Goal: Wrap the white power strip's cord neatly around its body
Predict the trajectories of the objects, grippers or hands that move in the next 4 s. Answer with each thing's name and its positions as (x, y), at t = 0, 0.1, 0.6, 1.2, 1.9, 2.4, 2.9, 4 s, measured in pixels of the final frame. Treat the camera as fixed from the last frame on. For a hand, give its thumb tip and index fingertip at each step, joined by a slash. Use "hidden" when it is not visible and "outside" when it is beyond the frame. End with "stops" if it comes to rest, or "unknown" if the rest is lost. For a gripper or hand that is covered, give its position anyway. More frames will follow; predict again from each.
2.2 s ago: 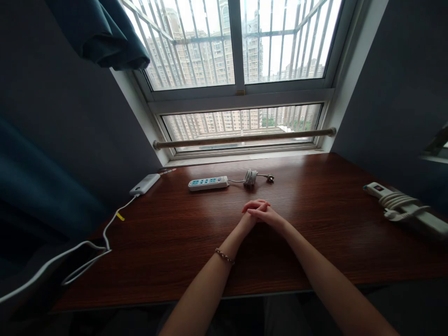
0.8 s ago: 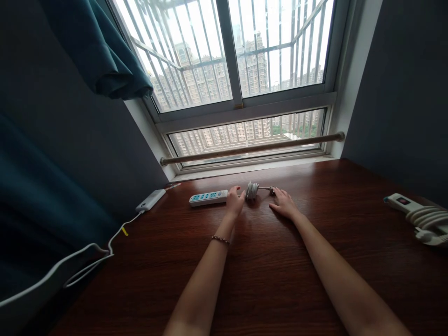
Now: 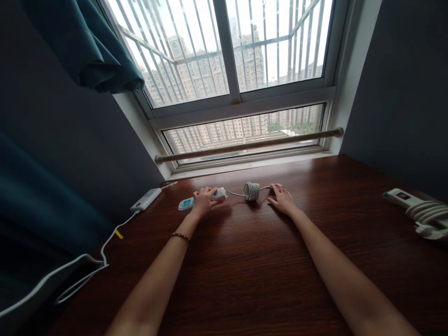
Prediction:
white power strip with blue sockets and cord: (203, 199) (201, 199) (200, 194) (218, 221) (208, 226) (209, 227) (205, 232) (202, 232)
left hand: (221, 201)/(219, 190) (221, 203)/(218, 189) (224, 199)/(218, 181) (237, 227)/(233, 207) (230, 231)/(229, 213) (230, 231)/(229, 214) unknown
right hand: (269, 198)/(272, 185) (269, 198)/(272, 185) (271, 190)/(270, 190) (288, 201)/(290, 196) (273, 211)/(279, 210) (272, 212)/(277, 211) (272, 212)/(275, 210) (264, 217)/(268, 209)

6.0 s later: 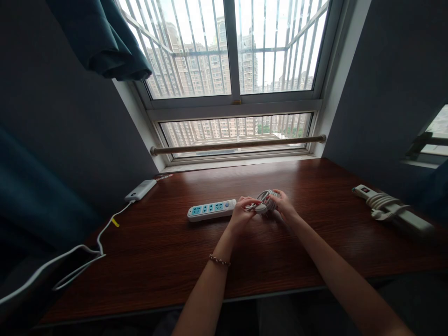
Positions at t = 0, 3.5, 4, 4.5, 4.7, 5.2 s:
white power strip with blue sockets and cord: (212, 210) hidden hidden hidden (172, 162) (186, 216)

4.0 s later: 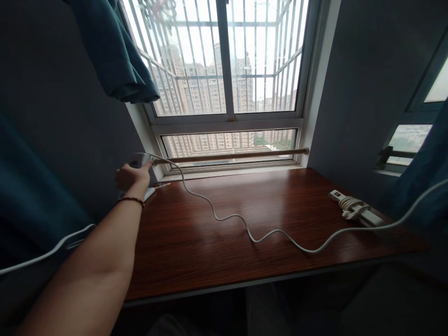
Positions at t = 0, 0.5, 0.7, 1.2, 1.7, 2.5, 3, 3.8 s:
white power strip with blue sockets and cord: hidden hidden (177, 169) (184, 215) (187, 220) (183, 230) (149, 224) (207, 229)

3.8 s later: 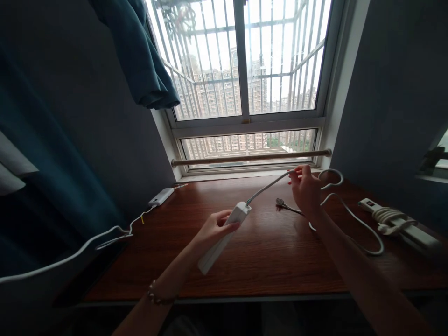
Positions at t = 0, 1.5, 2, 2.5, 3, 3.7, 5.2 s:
white power strip with blue sockets and cord: (224, 235) (249, 190) (242, 175) (249, 197) (241, 179) (238, 181) (228, 190)
left hand: (238, 225)/(242, 218) (244, 202)/(250, 180) (244, 184)/(237, 173) (246, 210)/(250, 196) (242, 188)/(244, 186) (241, 193)/(236, 187) (221, 204)/(231, 184)
right hand: (291, 170)/(292, 171) (248, 179)/(252, 183) (256, 194)/(257, 193) (254, 198)/(253, 196) (240, 182)/(240, 190) (247, 189)/(247, 192) (242, 188)/(234, 187)

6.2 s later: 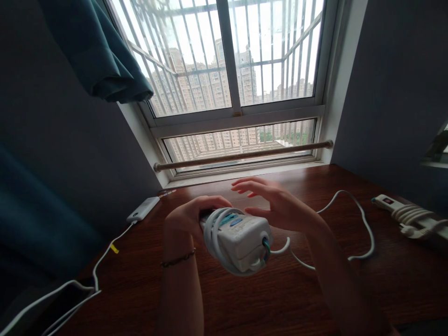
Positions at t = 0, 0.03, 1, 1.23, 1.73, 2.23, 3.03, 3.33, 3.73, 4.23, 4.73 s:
white power strip with blue sockets and cord: (227, 233) (228, 233) (217, 173) (222, 184) (244, 226) (253, 198) (225, 188) (241, 221) (253, 215) (234, 179) (239, 182)
left hand: (219, 231)/(230, 210) (219, 232)/(230, 210) (217, 178)/(221, 177) (229, 185)/(226, 186) (238, 242)/(246, 225) (251, 212)/(252, 204) (233, 191)/(225, 190) (244, 222)/(248, 216) (240, 220)/(251, 218) (228, 173)/(235, 180) (241, 185)/(245, 188)
right hand: (247, 211)/(233, 195) (249, 210)/(236, 196) (262, 222)/(260, 210) (258, 192)/(258, 198) (244, 213)/(243, 207) (239, 192)/(234, 197) (248, 197)/(254, 203) (252, 189)/(248, 188) (244, 196)/(240, 200) (242, 191)/(242, 196) (251, 172)/(252, 186)

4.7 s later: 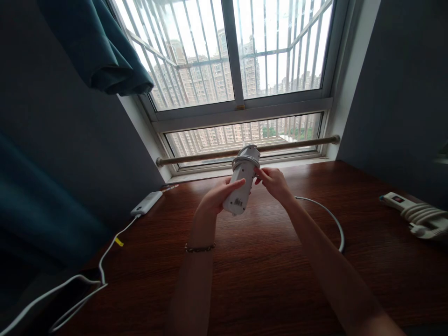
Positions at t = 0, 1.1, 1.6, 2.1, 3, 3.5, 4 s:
white power strip with blue sockets and cord: (242, 178) (223, 166) (240, 166) (234, 172) (256, 237) (262, 189) (259, 186)
left hand: (245, 181)/(249, 184) (220, 172)/(226, 162) (234, 176)/(248, 167) (236, 179)/(239, 179) (233, 240)/(246, 230) (244, 200)/(257, 190) (245, 198)/(254, 186)
right hand: (255, 167)/(256, 182) (263, 201)/(263, 205) (261, 186)/(261, 189) (266, 186)/(268, 190) (249, 220)/(247, 210) unknown

